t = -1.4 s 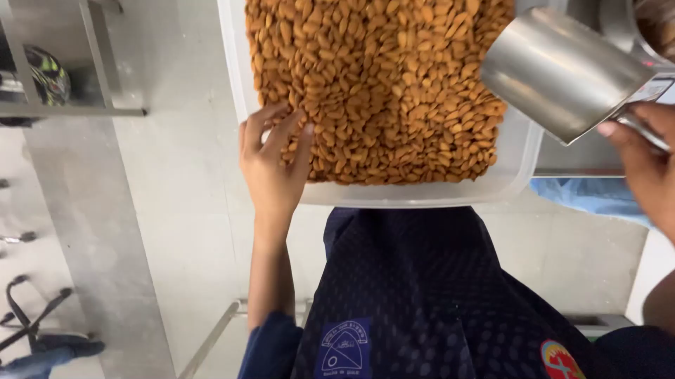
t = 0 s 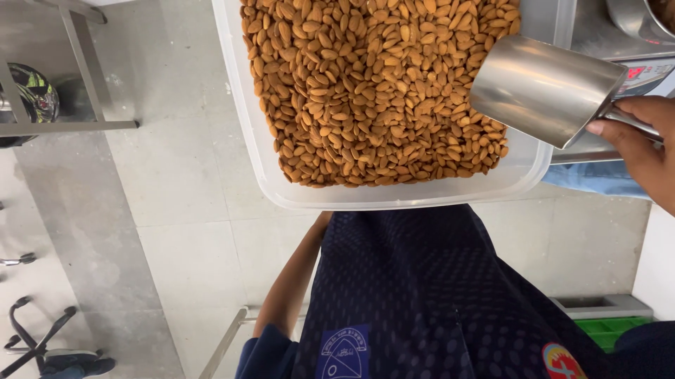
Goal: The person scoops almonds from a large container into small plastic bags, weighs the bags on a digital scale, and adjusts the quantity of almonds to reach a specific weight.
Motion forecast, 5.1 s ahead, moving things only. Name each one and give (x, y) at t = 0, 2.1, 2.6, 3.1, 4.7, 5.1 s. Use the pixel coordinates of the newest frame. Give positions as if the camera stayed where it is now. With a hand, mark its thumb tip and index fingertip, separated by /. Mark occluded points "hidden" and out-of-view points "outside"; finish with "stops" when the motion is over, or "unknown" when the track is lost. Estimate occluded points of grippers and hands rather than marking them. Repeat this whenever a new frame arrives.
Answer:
metal scoop: (548, 92) (503, 145) (508, 149) (510, 132) (512, 131) (504, 120)
right hand: (596, 126)/(597, 117) (549, 163)/(559, 155) (553, 165)/(569, 164) (551, 156)/(570, 158) (546, 151)/(560, 156) (541, 142)/(554, 142)

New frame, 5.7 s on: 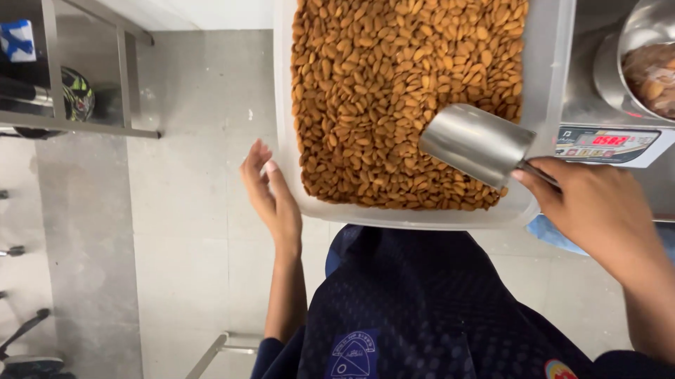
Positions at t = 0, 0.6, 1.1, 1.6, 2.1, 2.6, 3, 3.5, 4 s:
metal scoop: (480, 145) (423, 126) (422, 123) (446, 107) (524, 129) outside outside outside outside
clear plastic bag of almonds: (653, 79) (653, 79) (653, 79) (653, 79) (653, 79) (653, 79) (652, 106) (635, 109) (636, 105)
left hand: (272, 164)/(259, 142) (283, 152)/(274, 132) (303, 154)/(293, 134) (303, 155)/(295, 138) (314, 126)/(306, 104) (665, 110)/(674, 99) outside outside outside
right hand: (517, 179)/(533, 175) (444, 154)/(455, 140) (454, 157)/(462, 140) (483, 153)/(490, 143) (560, 188)/(566, 173) outside outside outside outside

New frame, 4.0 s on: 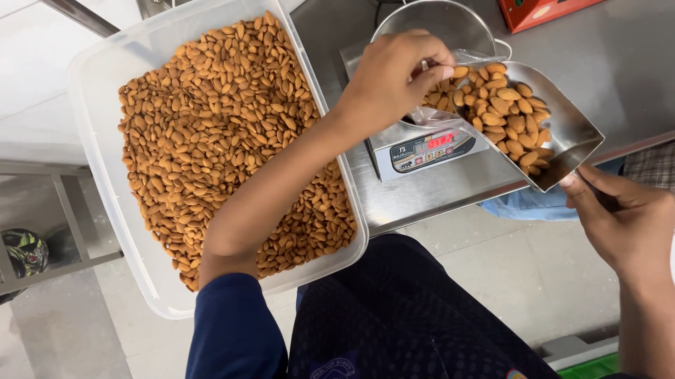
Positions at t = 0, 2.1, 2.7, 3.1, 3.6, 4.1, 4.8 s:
metal scoop: (536, 124) (453, 156) (292, 196) (267, 196) (261, 193) (287, 177) (342, 164)
clear plastic bag of almonds: (447, 93) (466, 66) stops
left hand: (451, 73)/(448, 67) (161, 214)/(154, 201) (146, 269)/(131, 260) (148, 266)/(135, 257) (145, 266)/(135, 258) (147, 265)/(138, 257) (157, 242)/(152, 237)
right hand: (570, 180)/(577, 169) (492, 199)/(484, 185) (310, 211)/(326, 199) (291, 214)/(300, 198) (302, 212)/(301, 195) (329, 205)/(332, 191) (389, 199)/(393, 185)

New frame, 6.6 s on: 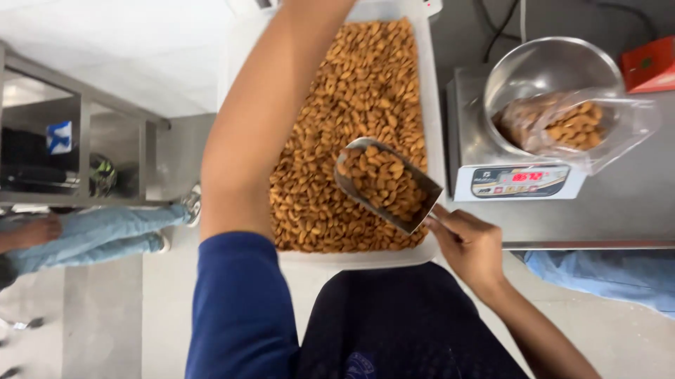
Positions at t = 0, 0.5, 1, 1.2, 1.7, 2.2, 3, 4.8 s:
metal scoop: (388, 185) (394, 185) (398, 180) (407, 178) (516, 183) (555, 209) (398, 177) (427, 172)
right hand: (429, 221)/(433, 209) (432, 223)/(438, 209) (437, 220)/(442, 206) (445, 222)/(452, 210) (538, 244)/(547, 237) (577, 272)/(588, 266) (434, 215)/(440, 201) (464, 219)/(467, 207)

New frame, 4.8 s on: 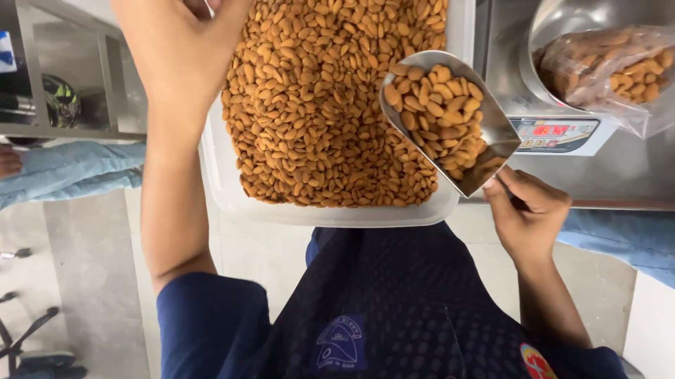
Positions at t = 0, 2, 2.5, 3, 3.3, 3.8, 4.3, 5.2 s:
metal scoop: (451, 121) hidden (546, 119) (380, 151) (386, 147) stops
clear plastic bag of almonds: (612, 69) (651, 60) (652, 39) (652, 39) (652, 39) (652, 39) (603, 32) (600, 42)
left hand: outside (594, 67)/(568, 73) (453, 79)/(430, 87) (318, 105)/(301, 107) (337, 108)/(317, 109) (527, 94)/(480, 104) (588, 17)/(554, 39) (492, 43)/(446, 73)

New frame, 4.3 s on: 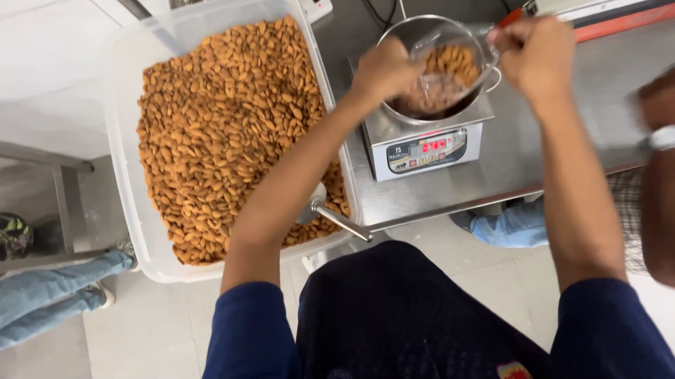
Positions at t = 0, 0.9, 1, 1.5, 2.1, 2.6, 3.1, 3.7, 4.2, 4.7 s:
metal scoop: (310, 203) (310, 203) (310, 203) (287, 178) (297, 166) (264, 166) (257, 151) (275, 143) (307, 137) (448, 105)
clear plastic bag of almonds: (443, 74) (458, 78) stops
left hand: (423, 67)/(408, 85) (343, 98)/(325, 124) (249, 120)/(245, 140) (148, 213)/(124, 210) (153, 212)/(120, 201) (151, 212)/(123, 200) (148, 212)/(125, 207) (147, 209)/(132, 210) (147, 164)/(121, 154) (257, 109)/(252, 102)
right hand: (496, 42)/(504, 45) (421, 157)/(441, 144) (365, 221)/(386, 188) (341, 205)/(355, 192) (331, 180)/(353, 181) (285, 182)/(302, 181) (291, 176)/(302, 169) (319, 172)/(324, 159) (358, 174)/(358, 161) (487, 159)/(485, 155)

